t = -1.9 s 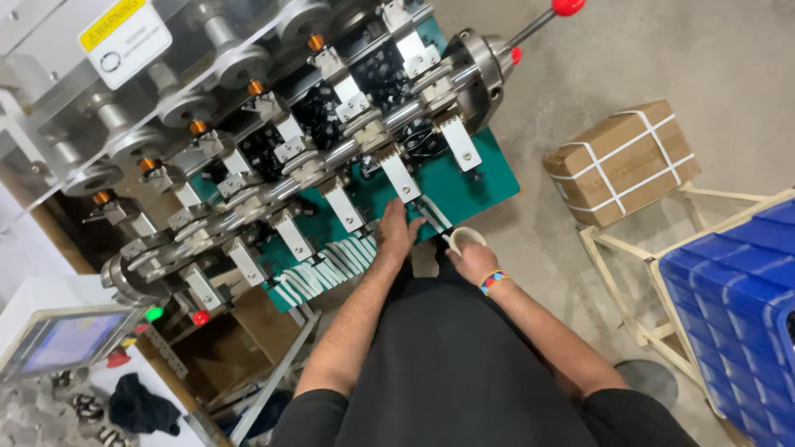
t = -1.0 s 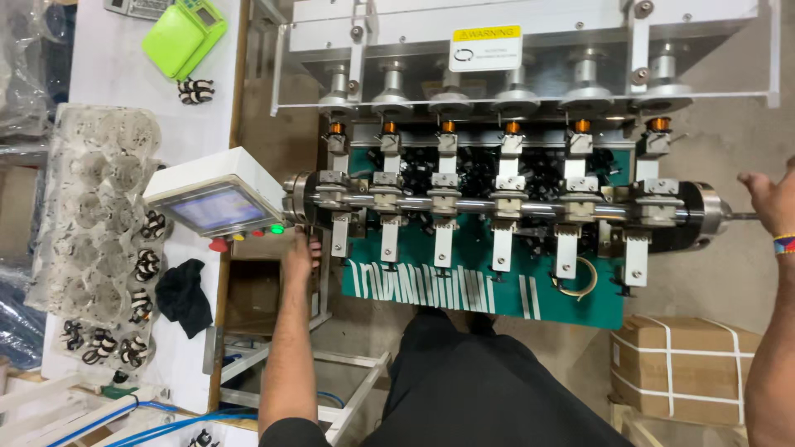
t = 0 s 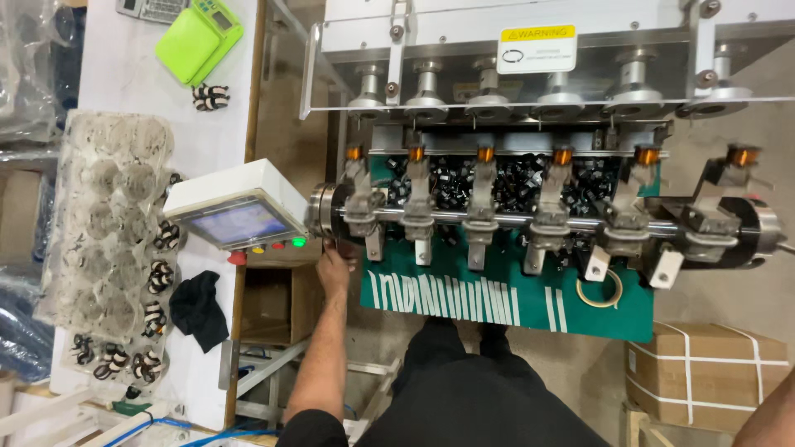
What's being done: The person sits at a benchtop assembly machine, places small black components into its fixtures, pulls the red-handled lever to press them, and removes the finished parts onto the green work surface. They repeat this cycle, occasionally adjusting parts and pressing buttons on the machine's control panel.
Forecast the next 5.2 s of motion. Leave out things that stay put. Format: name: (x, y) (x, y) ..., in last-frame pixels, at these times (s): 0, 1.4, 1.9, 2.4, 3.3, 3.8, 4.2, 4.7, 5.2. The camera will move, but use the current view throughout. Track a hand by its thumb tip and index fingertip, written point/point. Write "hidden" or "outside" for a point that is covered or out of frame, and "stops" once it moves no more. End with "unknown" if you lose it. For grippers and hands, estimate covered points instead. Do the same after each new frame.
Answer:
roll of cream masking tape: (599, 287) (591, 314) (547, 351) (540, 349) (546, 344) (540, 363) (545, 353) (527, 371) (527, 353)
long lever with red knob: (786, 248) outside stops
short lever with red ball knob: (335, 256) (332, 276) stops
left hand: (324, 236)/(348, 244) (502, 331)/(499, 324) (542, 368)/(544, 326) (541, 327)/(539, 310) (549, 349)/(546, 336) (538, 333)/(530, 327) (542, 304)/(536, 292) (527, 362)/(518, 341) (532, 308)/(530, 294)
right hand: (770, 272)/(773, 273) (596, 345)/(598, 334) (560, 386)/(565, 377) (551, 373)/(554, 362) (544, 364)/(545, 350) (542, 364)/(537, 370) (551, 342)/(537, 357) (523, 370)/(527, 362) (525, 346)/(521, 360)

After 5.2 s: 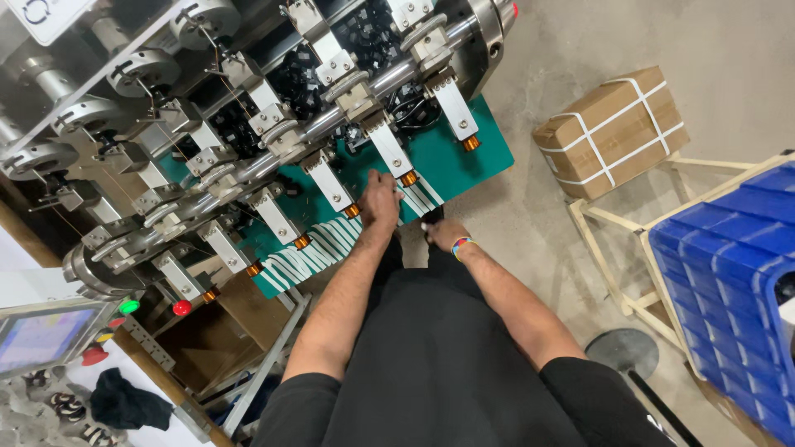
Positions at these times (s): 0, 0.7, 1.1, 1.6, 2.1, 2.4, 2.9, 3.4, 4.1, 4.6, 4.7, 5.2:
roll of cream masking tape: (427, 230) (421, 234) (418, 245) (414, 236) (292, 216) (256, 205) stops
black-handled scissors: (411, 112) (411, 112) (411, 112) (411, 112) (423, 106) (430, 102) (440, 97) (619, 146) outside outside outside (380, 29)
left hand: (401, 192)/(392, 181) (398, 190)/(388, 182) (408, 232)/(396, 227) (387, 203)/(370, 193) (342, 280)/(329, 273) (316, 309)/(307, 306) (342, 291)/(343, 293) (385, 210)/(397, 215) outside/(376, 4) outside outside (316, 36)/(305, 47)
right hand: (420, 227)/(428, 238) (419, 226)/(421, 243) (407, 255)/(409, 247) (409, 238)/(418, 240) (319, 229)/(305, 215) (355, 166)/(343, 142) (432, 98)/(416, 72) (637, 161)/(600, 141) outside outside outside (414, 60)/(384, 3)

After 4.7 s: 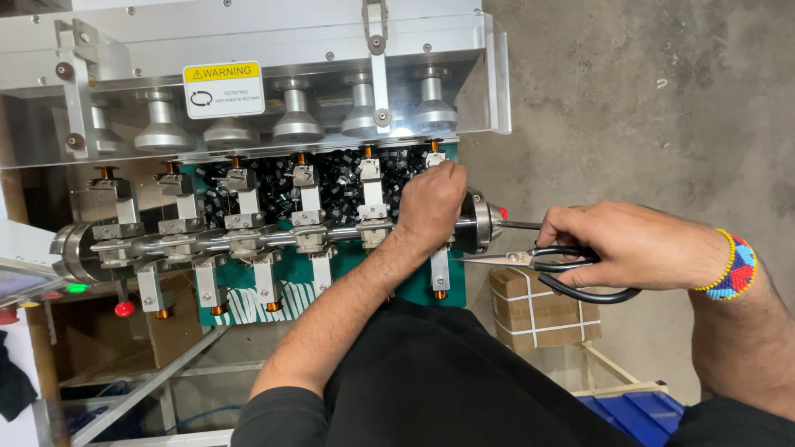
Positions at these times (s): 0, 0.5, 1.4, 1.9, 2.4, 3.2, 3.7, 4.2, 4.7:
black-handled scissors: (547, 262) (408, 223) (342, 223) (314, 232) (347, 302) (186, 257) (151, 265) (67, 269) (46, 307)
left hand: (458, 187)/(457, 181) (372, 180)/(360, 179) (307, 183)/(294, 186) (305, 184)/(296, 187) (337, 187)/(333, 189) (241, 180)/(237, 179) (246, 198)/(240, 196) (173, 187)/(165, 189) (225, 206)/(218, 206)
right hand: (560, 279)/(547, 247) (429, 235)/(427, 189) (390, 250)/(392, 196) (358, 238)/(356, 201) (410, 297)/(395, 261) (302, 257)/(297, 222) (305, 280)/(295, 232) (239, 270)/(233, 234) (251, 309)/(248, 266)

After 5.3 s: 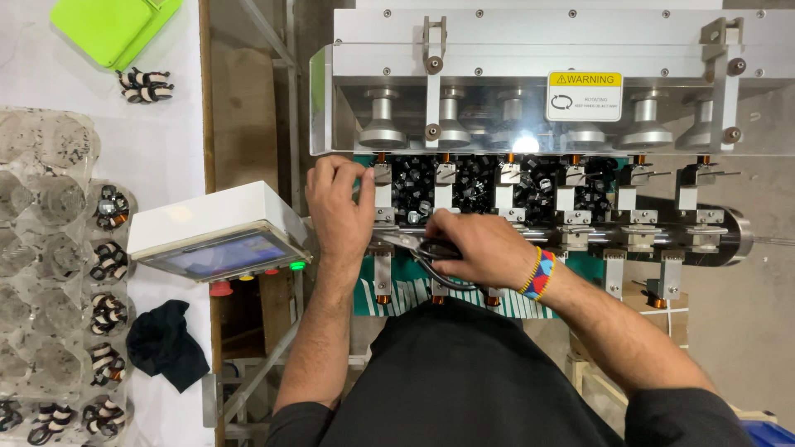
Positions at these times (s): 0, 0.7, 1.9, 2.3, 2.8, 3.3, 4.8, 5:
black-handled scissors: (425, 250) (581, 271) (630, 258) stops
black bobbin with copper coil: (661, 303) (661, 303) (661, 303) (629, 325) (529, 371) (504, 364) (550, 350) (549, 355)
strip of white tape: hidden hidden hidden (554, 302) (554, 302) (554, 302) (533, 359) (524, 367)
left hand: (374, 178)/(366, 179) (403, 186)/(396, 185) (571, 286)/(558, 287) (559, 326)/(560, 313) (504, 357)/(513, 330) (487, 347)/(489, 324) (517, 343)/(518, 308) (512, 348)/(520, 325)
right hand: (440, 267)/(436, 232) (564, 274)/(574, 255) (606, 306)/(593, 292) (599, 296)/(584, 313) (518, 329)/(509, 358) (509, 343)/(505, 344) (528, 340)/(527, 325) (520, 340)/(520, 319)

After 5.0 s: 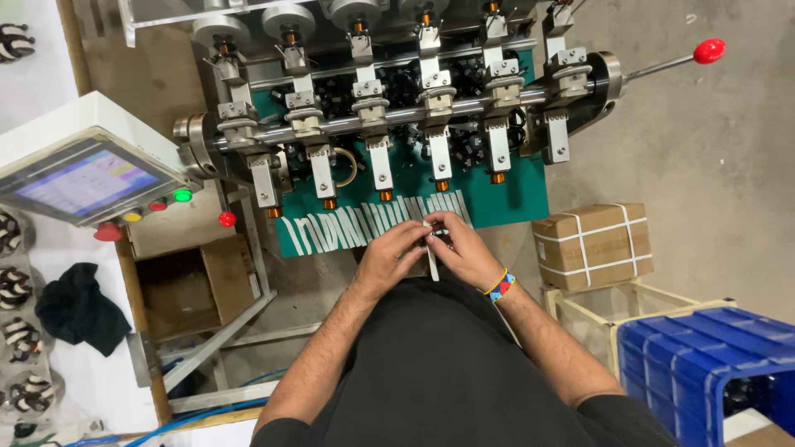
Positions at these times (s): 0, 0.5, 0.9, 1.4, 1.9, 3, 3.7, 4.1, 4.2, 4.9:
black bobbin with copper coil: (436, 232) (384, 232) (382, 235) (393, 255) (450, 231) hidden (503, 194) stops
black bobbin with copper coil: (498, 178) (498, 178) (498, 178) (498, 178) (498, 178) (498, 178) (425, 254) (412, 249) (406, 228) (448, 214)
strip of white tape: (434, 263) (390, 250) (392, 250) (395, 254) hidden hidden hidden hidden hidden hidden
left hand: (423, 249)/(426, 223) (385, 246)/(385, 224) (379, 244)/(382, 224) (387, 255)/(399, 242) (452, 244)/(449, 202) (438, 202)/(439, 208) (422, 265)/(432, 241) (413, 256)/(422, 235) (414, 241)/(418, 218) (435, 228)/(428, 208)
right hand: (431, 240)/(430, 221) (409, 261)/(408, 264) (407, 261)/(410, 263) (408, 245)/(414, 229) (458, 226)/(456, 220) (495, 199)/(483, 188) (435, 236)/(440, 266) (434, 245)/(424, 274) (431, 257)/(423, 266) (449, 250)/(443, 248)

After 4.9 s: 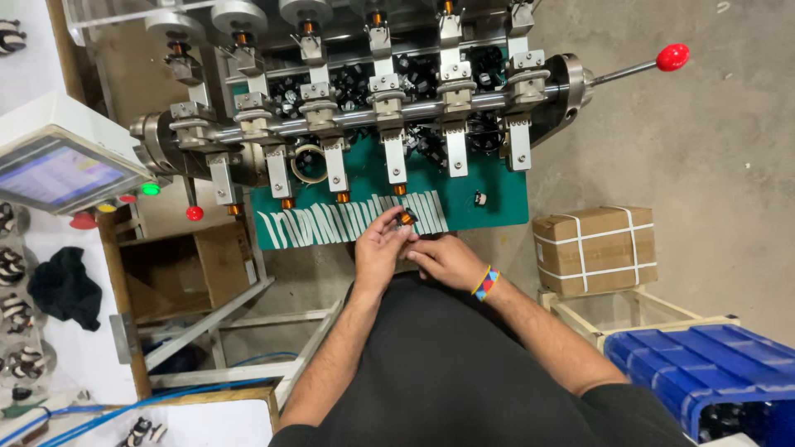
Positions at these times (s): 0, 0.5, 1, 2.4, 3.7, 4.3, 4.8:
black bobbin with copper coil: (406, 219) (393, 240) (399, 235) (394, 248) (476, 247) (489, 192) (488, 193)
strip of white tape: (441, 211) (435, 212) (396, 265) (400, 248) hidden hidden hidden
left hand: (403, 230)/(400, 209) (396, 253)/(388, 231) (392, 255)/(399, 227) (396, 254)/(402, 237) (462, 245)/(460, 242) (401, 189)/(398, 189) (400, 248)/(396, 229)
right hand: (416, 253)/(412, 250) (433, 206)/(434, 202) (403, 240)/(403, 224) (418, 238)/(418, 217) (470, 257)/(469, 238) (485, 194)/(491, 184) (411, 187)/(401, 204)

